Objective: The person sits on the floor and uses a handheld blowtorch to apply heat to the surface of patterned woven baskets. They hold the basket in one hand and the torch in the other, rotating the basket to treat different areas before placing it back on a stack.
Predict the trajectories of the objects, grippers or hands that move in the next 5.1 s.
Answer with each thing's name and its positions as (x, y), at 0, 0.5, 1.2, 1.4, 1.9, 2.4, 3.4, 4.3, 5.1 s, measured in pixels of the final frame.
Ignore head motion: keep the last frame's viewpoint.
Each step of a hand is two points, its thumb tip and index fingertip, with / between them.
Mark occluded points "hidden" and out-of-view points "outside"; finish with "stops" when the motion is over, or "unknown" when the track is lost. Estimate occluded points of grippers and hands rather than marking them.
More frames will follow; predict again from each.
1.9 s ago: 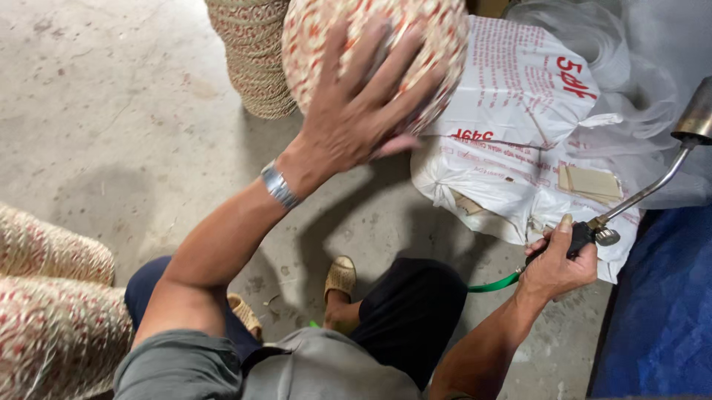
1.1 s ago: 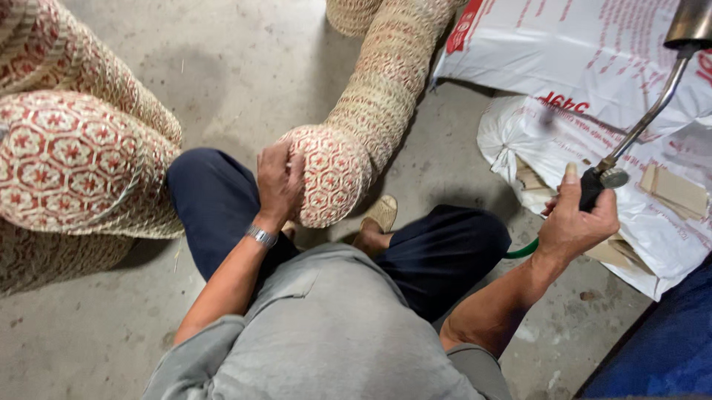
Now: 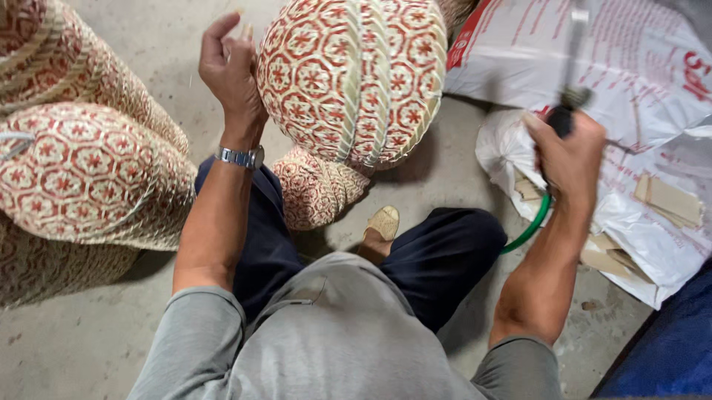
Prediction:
gas blowtorch: (572, 78) outside (501, 43) (467, 23) (402, 6) outside (454, 83) (335, 59) (344, 29)
red patterned woven basket: (317, 80) (355, 51) (292, 40) (318, 46) (335, 53) (342, 41) (343, 90) (271, 3) (281, 8)
red patterned woven basket: hidden hidden hidden hidden (387, 47) (370, 15) (421, 122) (378, 164) (378, 164)
left hand: (246, 38)/(237, 18) (296, 29)/(290, 19) (233, 34)/(230, 29) (262, 32)/(260, 29) (278, 31)/(274, 28) (365, 63)/(329, 14) (301, 88)/(288, 70) (249, 43)/(226, 18) (260, 42)/(250, 26)
right hand: (530, 121)/(539, 130) (445, 38)/(458, 50) (478, 83)/(484, 90) (441, 70)/(452, 78) (378, 52)/(393, 54) (377, 44)/(388, 49) (429, 122)/(439, 124) (353, 93)/(365, 98) (357, 71)/(364, 69)

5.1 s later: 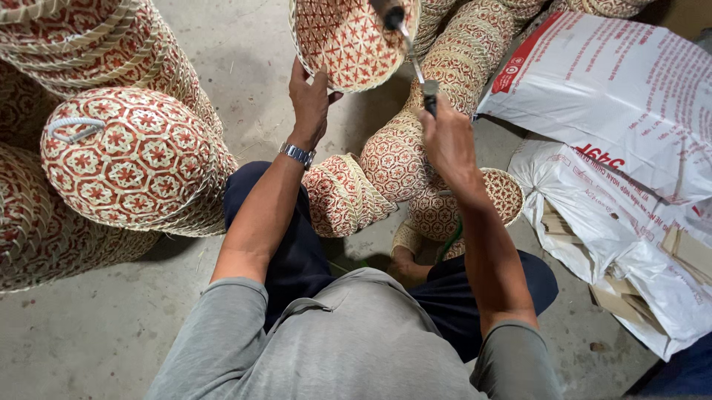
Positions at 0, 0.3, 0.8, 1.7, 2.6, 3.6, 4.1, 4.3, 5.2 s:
gas blowtorch: (417, 69) (438, 77) (416, 80) (448, 96) (424, 116) (447, 86) (451, 69) (486, 68) (455, 110)
red patterned woven basket: (352, 36) (349, 35) (377, 59) (362, 51) (324, 32) (364, 82) (386, 133) (404, 115) (346, 47)
left hand: (324, 67)/(315, 48) (322, 65)/(310, 52) (334, 69)/(338, 67) (325, 68)/(322, 59) (308, 71)/(292, 59) (315, 57)/(316, 69) (372, 71)/(357, 57) (357, 121)/(296, 94) (307, 70)/(303, 57)
right hand: (424, 112)/(430, 110) (438, 127)/(445, 128) (429, 122)/(436, 123) (452, 140)/(455, 145) (438, 164)/(439, 165) (457, 134)/(463, 134) (441, 123)/(459, 126) (459, 117)/(468, 126) (467, 158)/(479, 165)

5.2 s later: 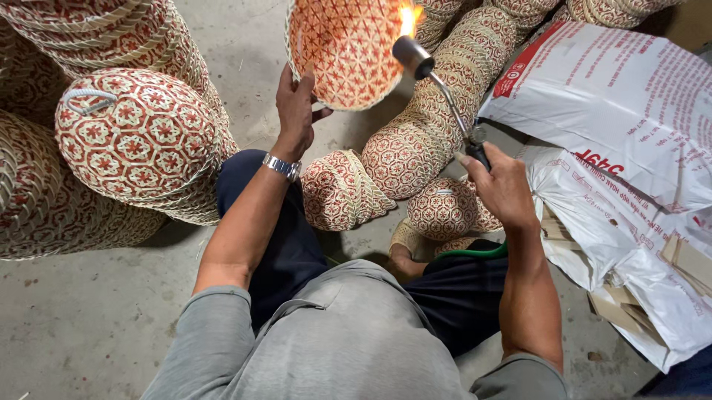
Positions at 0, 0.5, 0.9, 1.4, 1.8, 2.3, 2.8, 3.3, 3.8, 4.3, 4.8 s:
gas blowtorch: (453, 108) (415, 98) (413, 103) (458, 109) (448, 104) (437, 113) (455, 131) (439, 129) (429, 132) (428, 123) (454, 109)
red patterned woven basket: (347, 47) (369, 60) (366, 60) (344, 55) (346, 75) (359, 86) (332, 80) (334, 78) (340, 92) (332, 83) (320, 74)
left hand: (309, 68)/(306, 56) (323, 82)/(320, 68) (320, 79)/(316, 66) (296, 42)/(299, 60) (309, 47)/(300, 57) (319, 55)/(311, 65) (315, 29)/(322, 6) (324, 51)/(327, 18) (340, 76)/(335, 62) (320, 68)/(325, 58) (272, 42)/(283, 48)
right hand: (463, 155)/(476, 163) (427, 138)/(437, 137) (427, 150)/(437, 153) (467, 156)/(476, 169) (458, 149)/(463, 156) (452, 162)/(452, 161) (472, 176)/(474, 194) (460, 176)/(458, 185) (447, 172)/(449, 186) (449, 163)/(452, 178) (478, 155)/(477, 168)

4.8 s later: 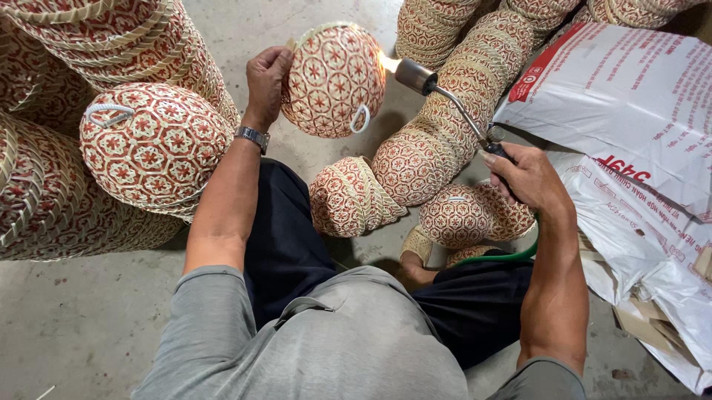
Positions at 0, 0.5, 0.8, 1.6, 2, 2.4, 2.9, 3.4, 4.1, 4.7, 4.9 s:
gas blowtorch: (463, 113) (449, 107) (458, 112) (451, 135) (449, 119) (444, 100) (420, 135) (466, 92) (444, 90) (435, 106) (436, 109)
red patterned woven basket: (333, 80) (326, 82) (323, 67) (330, 53) (327, 48) (340, 48) (325, 58) (347, 73) (146, 91) (125, 131) (115, 133)
left hand: (288, 51)/(298, 56) (279, 44)/(289, 50) (264, 36)/(275, 41) (269, 50)/(292, 38) (278, 44)/(293, 45) (311, 55)/(320, 56) (282, 59)/(293, 49) (316, 56)/(325, 59) (55, 147)/(38, 122) (79, 161)/(43, 181) (133, 155)/(42, 166)
right hand: (487, 158)/(487, 172) (481, 149)/(489, 165) (490, 157)/(495, 175) (475, 171)/(476, 184) (471, 165)/(474, 181) (461, 145)/(465, 160) (449, 171)/(453, 185) (488, 137)/(490, 152) (456, 141)/(458, 152) (448, 155)/(452, 166) (447, 157)/(450, 166)

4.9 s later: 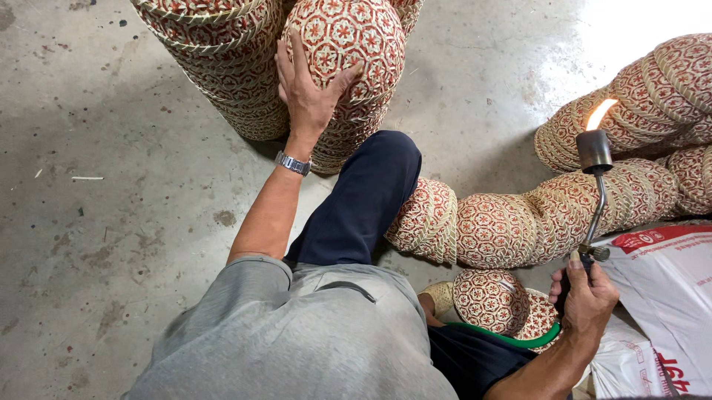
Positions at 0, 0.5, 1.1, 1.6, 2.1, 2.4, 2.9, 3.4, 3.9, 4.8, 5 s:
gas blowtorch: (599, 211) (624, 205) (625, 217) (594, 216) (626, 227) (612, 215) (626, 176) (632, 163) (626, 142) (596, 133) (586, 132)
red patterned woven basket: (343, 47) (372, 25) stops
red patterned woven basket: (421, 218) (421, 218) (418, 199) (410, 194) (502, 168) (522, 124) (548, 107) (554, 85) (561, 67) (564, 59) (565, 59)
left hand: (346, 70)/(287, 34) (449, 191)/(448, 164) (448, 219)/(442, 186) (429, 194)/(419, 162) (485, 146)/(510, 121) (496, 96)/(502, 74) (527, 73)/(525, 64) (532, 51)/(531, 35) (530, 44)/(525, 27) (531, 40)/(528, 15) (530, 40)/(527, 15)
right hand: (574, 258)/(569, 266) (592, 250)/(583, 258) (585, 251)/(582, 259) (554, 244)/(558, 252) (589, 254)/(583, 265) (596, 260)/(581, 267) (602, 215)/(587, 223) (619, 198)/(605, 217) (606, 178)/(592, 193) (588, 166)/(580, 184) (586, 170)/(579, 181)

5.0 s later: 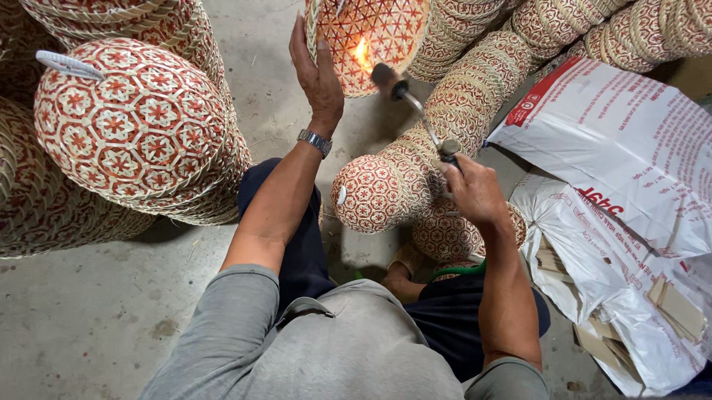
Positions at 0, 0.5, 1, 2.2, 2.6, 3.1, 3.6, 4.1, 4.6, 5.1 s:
gas blowtorch: (425, 120) (449, 139) (489, 145) (523, 111) (531, 101) (504, 126) (461, 125) (430, 123) (416, 106) (433, 124)
red patterned woven basket: (367, 33) (358, 35) (371, 53) (413, 86) (438, 136) (420, 141) (411, 98) (395, 68) (388, 57) (369, 40)
left hand: (320, 45)/(299, 18) (303, 44)/(287, 24) (315, 45)/(309, 33) (359, 91)/(360, 86) (391, 101)/(371, 74) (374, 112)/(379, 104) (365, 110)/(368, 108) (350, 88)/(343, 74) (340, 86)/(330, 65) (326, 71)/(312, 51)
right hand: (445, 160)/(446, 167) (474, 183)/(469, 195) (505, 188)/(500, 206) (484, 156)/(485, 168) (493, 146)/(502, 155) (499, 169)/(491, 177) (461, 171)/(460, 179) (441, 165)/(445, 169) (428, 146)/(438, 149) (447, 166)/(458, 168)

